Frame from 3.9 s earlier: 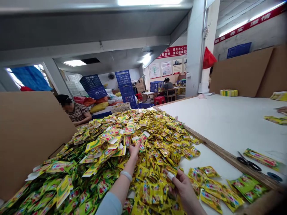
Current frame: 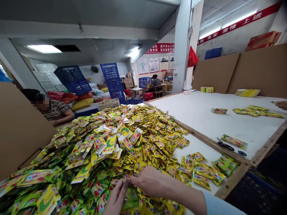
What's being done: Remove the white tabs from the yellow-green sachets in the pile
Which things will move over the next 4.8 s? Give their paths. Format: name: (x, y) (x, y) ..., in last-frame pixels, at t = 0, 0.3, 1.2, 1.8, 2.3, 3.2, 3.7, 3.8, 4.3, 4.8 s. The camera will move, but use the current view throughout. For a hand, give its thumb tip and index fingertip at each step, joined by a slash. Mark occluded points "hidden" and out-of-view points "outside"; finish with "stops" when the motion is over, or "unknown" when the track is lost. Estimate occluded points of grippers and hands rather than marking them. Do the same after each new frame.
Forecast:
small yellow printed carton: hidden hidden (125, 185) (135, 202) (141, 214) (217, 115) stops
small yellow printed carton: hidden hidden hidden hidden hidden hidden (102, 181) (102, 181) (102, 177) (107, 176)
bunch of yellow and green sachets: (130, 194) (140, 173) (138, 204) (136, 183) hidden hidden hidden hidden hidden hidden
bunch of yellow and green sachets: hidden hidden hidden hidden hidden hidden (116, 185) (117, 192) (140, 179) (152, 174)
left hand: (125, 183)/(128, 180) (132, 169)/(133, 161) (124, 181)/(131, 170) (150, 208)/(144, 197) outside/(151, 207) (103, 212)/(104, 194) (101, 197)/(104, 195) (107, 190)/(112, 185) (115, 185)/(119, 170) (113, 179)/(113, 174)
right hand: (141, 184)/(134, 183) (138, 175)/(135, 176) (140, 207)/(134, 207) (146, 186)/(137, 186) (153, 202)/(142, 212) (159, 158)/(154, 154) (130, 175)/(128, 179) (127, 185)/(127, 190) (137, 186)/(137, 185) (150, 177)/(151, 174)

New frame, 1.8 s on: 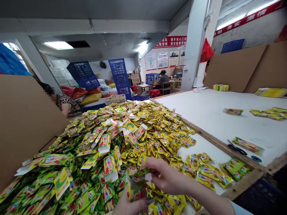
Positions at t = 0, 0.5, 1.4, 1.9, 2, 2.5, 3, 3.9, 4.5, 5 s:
small yellow printed carton: (137, 191) (143, 202) (229, 115) stops
small yellow printed carton: hidden hidden hidden (108, 169) (108, 169) (108, 166) (112, 165) (141, 201) (157, 189) (201, 142)
bunch of yellow and green sachets: hidden hidden hidden (120, 174) (121, 180) (143, 171) (155, 168) (142, 185) hidden hidden
left hand: (151, 198)/(146, 187) outside/(152, 198) (108, 196)/(109, 181) (107, 183)/(109, 181) (112, 177)/(117, 174) (119, 174)/(123, 161) (117, 168)/(117, 164) (158, 211)/(153, 189) outside/(154, 177) (128, 199)/(130, 183)
right hand: (148, 178)/(139, 177) (154, 193)/(144, 200) (162, 153)/(157, 149) (133, 167)/(131, 170) (130, 175)/(130, 180) (139, 177)/(139, 176) (153, 170)/(154, 168) (154, 193)/(143, 201) (171, 177)/(166, 185) (150, 182)/(146, 173)

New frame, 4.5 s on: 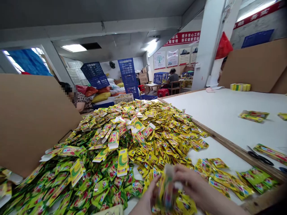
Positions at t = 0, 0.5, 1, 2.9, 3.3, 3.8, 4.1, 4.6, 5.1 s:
small yellow printed carton: (166, 190) (216, 146) stops
small yellow printed carton: (123, 162) (123, 162) (123, 162) (130, 160) (146, 197) (153, 207) (156, 196) (249, 125) (249, 125)
bunch of yellow and green sachets: hidden hidden (149, 171) (170, 161) (153, 169) (156, 188) hidden hidden hidden
left hand: outside/(163, 178) (136, 196)/(138, 181) (138, 187)/(135, 181) (132, 168)/(137, 166) (153, 208)/(155, 202) outside outside/(175, 204) (122, 161)/(127, 155) (128, 171)/(129, 167)
right hand: (182, 180)/(176, 187) (158, 182)/(154, 173) (153, 171)/(155, 173) (166, 164)/(165, 160) (154, 173)/(153, 167) (168, 190)/(160, 192) (173, 197)/(164, 202) (171, 153)/(167, 151) (156, 157)/(154, 158)

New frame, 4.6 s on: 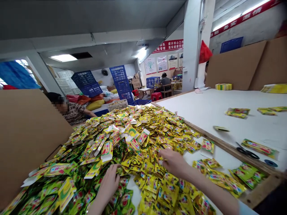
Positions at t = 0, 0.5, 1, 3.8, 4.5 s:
left hand: (117, 174)/(121, 167) (123, 184)/(125, 180) (127, 181)/(129, 182) unknown
right hand: (166, 159)/(162, 157) (151, 165)/(150, 167) (136, 180)/(141, 184) unknown

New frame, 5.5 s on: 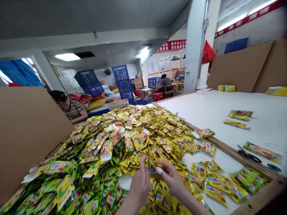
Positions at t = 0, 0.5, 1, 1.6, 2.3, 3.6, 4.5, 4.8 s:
small yellow printed carton: (129, 143) (129, 158) (128, 186) (133, 197) (143, 202) (205, 147) stops
small yellow printed carton: (107, 150) (107, 150) (107, 150) (107, 150) (107, 150) (107, 150) (106, 149) (127, 177)
bunch of yellow and green sachets: (152, 166) (148, 163) (142, 159) (139, 182) hidden hidden hidden hidden
bunch of yellow and green sachets: hidden hidden hidden hidden hidden (135, 186) (155, 179) (146, 181)

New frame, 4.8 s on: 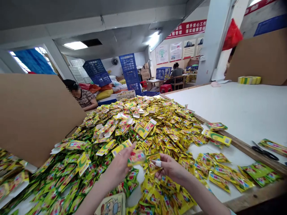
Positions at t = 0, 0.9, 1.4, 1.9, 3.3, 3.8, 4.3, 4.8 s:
small yellow printed carton: (217, 138) (217, 138) (217, 138) (217, 138) (215, 134) (241, 130) stops
small yellow printed carton: (136, 158) (146, 192) (156, 204) (175, 193) (273, 123) stops
bunch of yellow and green sachets: (154, 162) (148, 168) (156, 194) hidden hidden hidden hidden hidden
bunch of yellow and green sachets: hidden hidden hidden hidden hidden hidden (132, 167) (146, 166)
left hand: (125, 164)/(133, 145) (157, 194)/(153, 177) outside/(164, 193) (170, 213)/(160, 169) (133, 171)/(132, 163) (130, 167)/(131, 163) (130, 161)/(129, 159) (141, 166)/(142, 163)
right hand: (155, 164)/(154, 163) (155, 172)/(145, 171) (170, 193)/(164, 204) (193, 180)/(187, 179) (218, 142)/(213, 132) (201, 137)/(197, 132) (162, 176)/(158, 170) (150, 175)/(146, 160)

